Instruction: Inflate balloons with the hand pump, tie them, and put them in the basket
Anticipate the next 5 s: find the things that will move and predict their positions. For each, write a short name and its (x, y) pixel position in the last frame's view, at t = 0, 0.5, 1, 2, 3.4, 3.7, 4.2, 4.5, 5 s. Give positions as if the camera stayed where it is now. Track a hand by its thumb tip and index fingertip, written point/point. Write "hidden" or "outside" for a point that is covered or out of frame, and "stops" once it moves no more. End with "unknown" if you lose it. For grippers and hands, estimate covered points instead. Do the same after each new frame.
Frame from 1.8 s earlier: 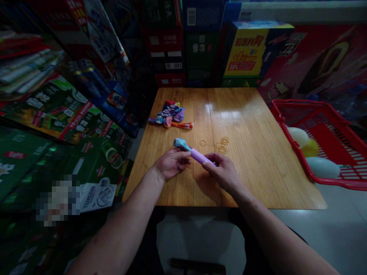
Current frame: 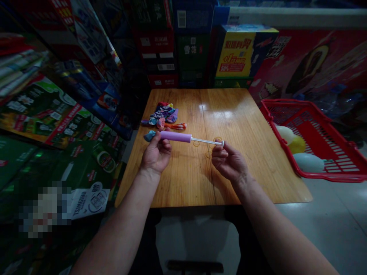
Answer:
light blue balloon with pink print: (150, 136) (162, 142) (150, 133) (158, 137) (156, 140) (158, 137) (162, 137) (152, 134) (143, 133)
purple hand pump: (176, 137) (195, 145) (185, 138) (192, 141) (195, 145) (192, 142) (195, 141) (189, 138) (182, 137)
left hand: (160, 132)/(161, 131) (179, 141)/(179, 139) (170, 136)/(172, 132) (174, 137)/(176, 134) (175, 140)/(177, 136) (175, 137)/(176, 135) (181, 139)/(183, 136) (173, 136)/(175, 133) (168, 135)/(171, 133)
right hand: (222, 142)/(219, 145) (215, 144)/(215, 144) (220, 143)/(221, 142) (220, 144)/(221, 141) (217, 145)/(219, 142) (216, 145)/(218, 142) (215, 144)/(216, 140) (221, 142)/(223, 139) (224, 143)/(226, 138)

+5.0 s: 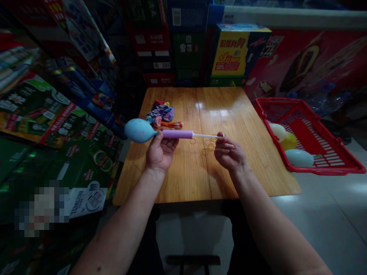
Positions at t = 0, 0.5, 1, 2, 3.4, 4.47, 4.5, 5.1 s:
light blue balloon with pink print: (139, 131) (142, 133) (149, 133) (149, 135) (138, 131) (148, 132) (145, 133) (149, 132)
purple hand pump: (178, 134) (179, 137) (186, 139) (188, 142) (177, 136) (187, 140) stops
left hand: (164, 133)/(167, 131) (164, 133)/(167, 131) (169, 135)/(171, 133) (174, 138)/(176, 135) (163, 134)/(167, 131) (168, 135)/(171, 133) (167, 134)/(170, 132) (170, 135)/(173, 133)
right hand: (218, 139)/(220, 135) (215, 141)/(216, 137) (214, 141)/(216, 138) (206, 143)/(205, 140) (210, 142)/(211, 140) (211, 142)/(212, 139) stops

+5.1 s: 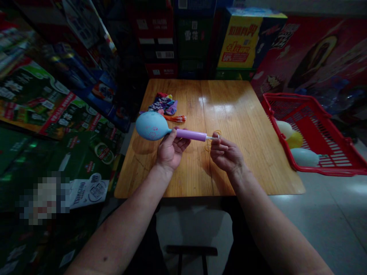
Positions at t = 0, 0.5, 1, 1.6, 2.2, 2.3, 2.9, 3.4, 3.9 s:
light blue balloon with pink print: (151, 126) (153, 129) (151, 128) (152, 127) (152, 124) (151, 124) (150, 124) (142, 124) (141, 123)
purple hand pump: (191, 135) (192, 137) (192, 137) (193, 137) (193, 136) (192, 136) (192, 135) (187, 133) (183, 131)
right hand: (217, 138)/(219, 135) (211, 141)/(212, 137) (210, 140)/(210, 138) (212, 139)/(213, 137) (214, 140)/(217, 137) (211, 141)/(212, 137) (211, 139)/(212, 138) (216, 137)/(218, 135) (220, 137)/(221, 133)

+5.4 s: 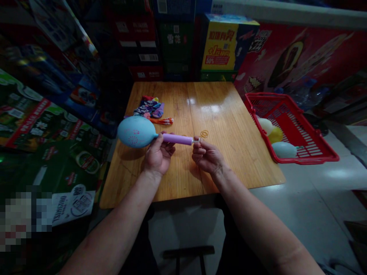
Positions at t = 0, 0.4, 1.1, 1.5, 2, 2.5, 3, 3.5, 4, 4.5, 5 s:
light blue balloon with pink print: (136, 132) (119, 128) (120, 128) (132, 126) (135, 127) (133, 130) (131, 129) (116, 128) (128, 129) (134, 132) (131, 131)
purple hand pump: (178, 139) (166, 133) (169, 133) (178, 137) (178, 138) (179, 138) (179, 139) (167, 133) (174, 137) (178, 139) (180, 139)
left hand: (164, 135)/(167, 133) (152, 130)/(156, 128) (152, 130)/(156, 127) (159, 131)/(163, 129) (162, 134)/(166, 131) (163, 135)/(167, 132) (161, 133)/(164, 130) (151, 131)/(154, 128) (157, 132)/(160, 130) (163, 136)/(166, 133) (165, 137)/(167, 133)
right hand: (197, 140)/(197, 139) (207, 136)/(208, 134) (204, 136)/(205, 134) (202, 138)/(202, 135) (197, 139)/(198, 137) (198, 139)/(198, 137) (201, 139)/(199, 137) (205, 136)/(205, 134) (204, 137)/(204, 135) (200, 139)/(200, 137) (198, 140)/(197, 139)

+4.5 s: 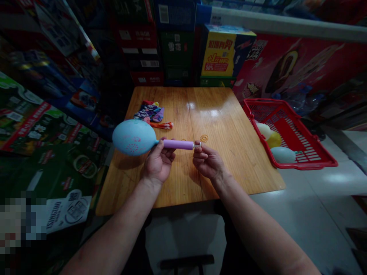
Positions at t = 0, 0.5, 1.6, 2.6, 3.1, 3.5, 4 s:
light blue balloon with pink print: (134, 137) (131, 137) (132, 138) (112, 132) (129, 133) (133, 134) (135, 136)
purple hand pump: (178, 144) (180, 144) (178, 145) (164, 138) (176, 143) (178, 144) (178, 145)
left hand: (163, 141)/(166, 138) (165, 142)/(167, 138) (163, 143)/(166, 139) (152, 136)/(155, 133) (158, 138)/(160, 135) (163, 142)/(166, 138) (164, 142)/(167, 138)
right hand: (199, 144)/(200, 143) (197, 146)/(197, 144) (198, 145)/(198, 144) (207, 141)/(207, 139) (203, 143)/(203, 141) (197, 145)/(197, 144) (197, 145)/(197, 144)

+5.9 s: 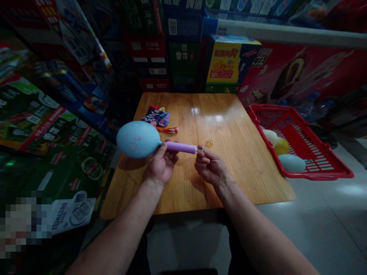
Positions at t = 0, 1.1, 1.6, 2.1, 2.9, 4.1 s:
light blue balloon with pink print: (138, 140) (139, 134) (121, 135) (128, 134) (136, 140) (126, 138)
purple hand pump: (181, 147) (186, 147) (172, 143) (177, 145) (185, 149) (179, 148)
left hand: (169, 144)/(171, 141) (167, 143)/(168, 138) (158, 140)/(161, 137) (158, 139)/(162, 137) (165, 143)/(167, 140) (160, 142)/(163, 138)
right hand: (201, 149)/(200, 148) (205, 147)/(206, 146) (210, 147)/(212, 145) (208, 147)/(209, 145) (205, 147)/(206, 147) (206, 149)/(206, 148)

